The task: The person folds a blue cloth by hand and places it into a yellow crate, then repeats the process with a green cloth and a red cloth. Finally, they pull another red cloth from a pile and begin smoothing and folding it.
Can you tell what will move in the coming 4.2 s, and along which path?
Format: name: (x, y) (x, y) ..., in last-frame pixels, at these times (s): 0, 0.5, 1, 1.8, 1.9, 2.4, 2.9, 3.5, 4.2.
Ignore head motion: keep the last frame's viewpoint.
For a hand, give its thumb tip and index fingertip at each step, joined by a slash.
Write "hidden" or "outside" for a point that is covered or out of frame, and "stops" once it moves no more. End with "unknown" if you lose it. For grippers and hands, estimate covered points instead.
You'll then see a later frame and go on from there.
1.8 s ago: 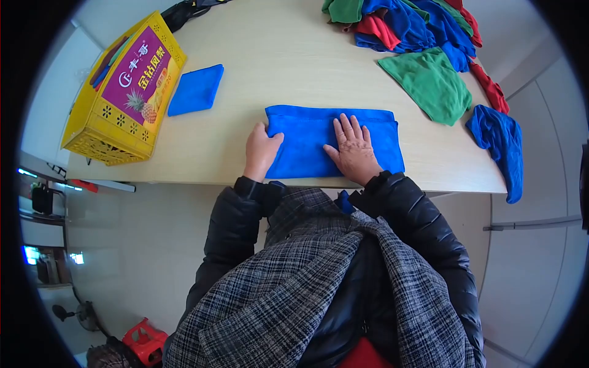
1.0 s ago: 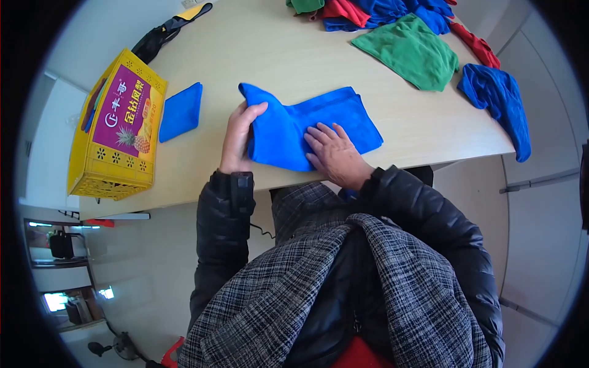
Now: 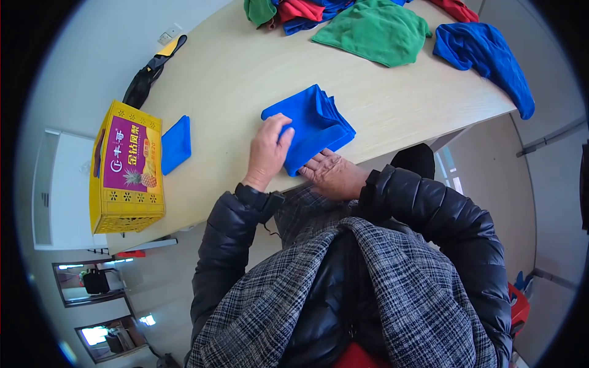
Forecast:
blue cloth: (308, 127) (303, 124) (294, 127) (301, 132) (301, 130) (285, 127) (286, 132) (292, 135) (302, 133)
left hand: (294, 130)/(287, 118) (316, 156)/(303, 124) (322, 165)/(308, 131) (267, 112)/(269, 105) (267, 113)/(270, 108) (301, 142)/(283, 128) (309, 165)/(281, 140) (310, 177)/(292, 148) (291, 131)/(274, 114)
right hand: (313, 189)/(298, 167) (340, 116)/(345, 113) (316, 107)/(317, 95) (291, 136)/(290, 108) (292, 136)/(292, 108) (299, 135)/(290, 112) (299, 129)/(290, 108) (298, 130)/(290, 107) (307, 127)/(302, 105)

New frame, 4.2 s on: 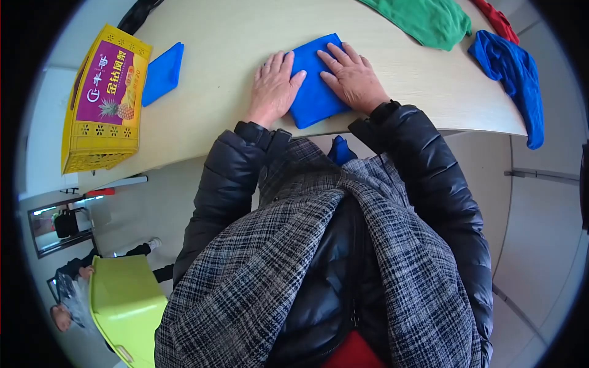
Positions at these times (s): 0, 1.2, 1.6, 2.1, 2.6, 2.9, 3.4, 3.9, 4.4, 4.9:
blue cloth: (314, 82) (314, 76) (314, 77) (317, 67) (319, 72) (327, 70) (324, 72) (282, 95) (135, 65) (149, 73)
left hand: (303, 76)/(287, 53) (305, 113)/(306, 84) (302, 112)/(308, 87) (307, 113)/(307, 86) (296, 122)/(300, 93) (303, 82)/(302, 55) (290, 84)/(277, 61) (266, 92)/(276, 89) (128, 69)/(138, 62) (142, 83)/(148, 77)
right hand: (322, 76)/(323, 51) (342, 87)/(326, 69) (354, 100)/(333, 79) (302, 97)/(301, 64) (345, 70)/(354, 47) (310, 77)/(313, 50) (343, 63)/(352, 41) (312, 91)/(316, 62) (344, 88)/(346, 67) (341, 88)/(339, 68)

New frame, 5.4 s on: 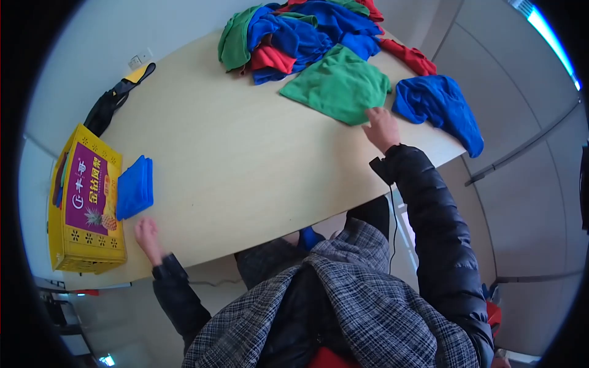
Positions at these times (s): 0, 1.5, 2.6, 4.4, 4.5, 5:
green cloth: (342, 86) (270, 135) (200, 206) (198, 134) (198, 147) (228, 176)
left hand: (145, 218)/(146, 217) (165, 146)/(171, 135) (124, 188)/(127, 181) (40, 152)/(39, 145) (43, 169)/(46, 160) (127, 181)/(127, 171)
right hand: (363, 125)/(366, 118) (302, 166)/(289, 170) unknown

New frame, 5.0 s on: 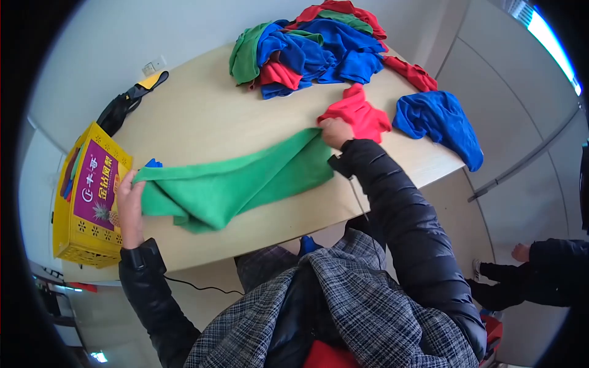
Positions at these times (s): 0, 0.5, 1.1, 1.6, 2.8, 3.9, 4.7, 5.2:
green cloth: (235, 184) (244, 150) (256, 204) (250, 202) (260, 208) (264, 123) (282, 136) (269, 165)
left hand: (140, 179)/(140, 170) (101, 179)/(105, 173) (127, 183)/(131, 179) (161, 168)/(166, 168) (254, 180)/(257, 179) (157, 94)/(159, 94) (181, 76)/(184, 74) (200, 124)/(202, 123)
right hand: (327, 131)/(325, 130) (402, 92)/(396, 92) (367, 102)/(364, 107) (314, 123)/(316, 129) (276, 190)/(274, 193) (362, 89)/(361, 87) (387, 66)/(380, 64) (264, 216)/(261, 213)

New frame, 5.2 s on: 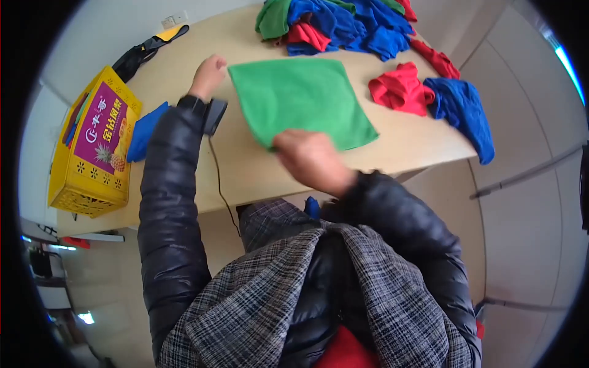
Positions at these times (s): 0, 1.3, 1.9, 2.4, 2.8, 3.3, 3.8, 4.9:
green cloth: (299, 101) (291, 131) (287, 135) (289, 136) (291, 134) (287, 134) (289, 134) (282, 142)
left hand: (224, 66)/(226, 65) (246, 187)/(246, 182) (266, 141)/(261, 121) (261, 132)/(252, 109) (260, 122)/(250, 102) (261, 111)/(251, 94) (259, 160)/(252, 135) (224, 188)/(222, 182)
right hand: (285, 153)/(282, 149) (365, 150)/(362, 147) (298, 143)/(298, 120) (314, 114)/(320, 93) unknown

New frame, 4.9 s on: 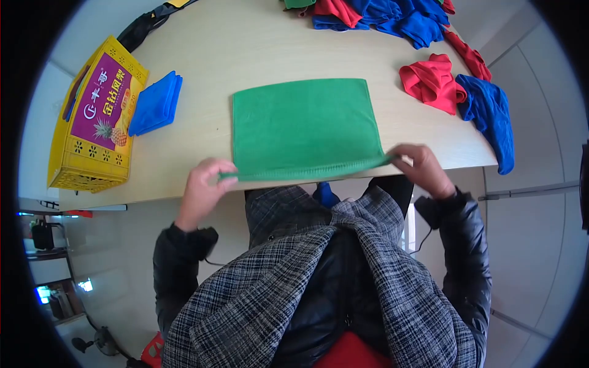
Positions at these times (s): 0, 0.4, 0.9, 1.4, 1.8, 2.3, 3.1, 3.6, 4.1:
green cloth: (306, 129) (299, 111) (301, 112) (305, 117) stops
left hand: (234, 177)/(231, 169) (240, 100)/(239, 100) (240, 129)/(229, 110) (237, 128)/(228, 106) (239, 129)/(231, 107) (289, 142)/(290, 117) (277, 127)/(273, 103) unknown
right hand: (394, 161)/(390, 152) (357, 87)/(361, 89) (368, 112)/(374, 105) (374, 124)/(380, 111) (375, 136)/(379, 119) (293, 142)/(300, 114) (332, 124)/(345, 100) (335, 125)/(351, 101) (323, 133)/(334, 106)

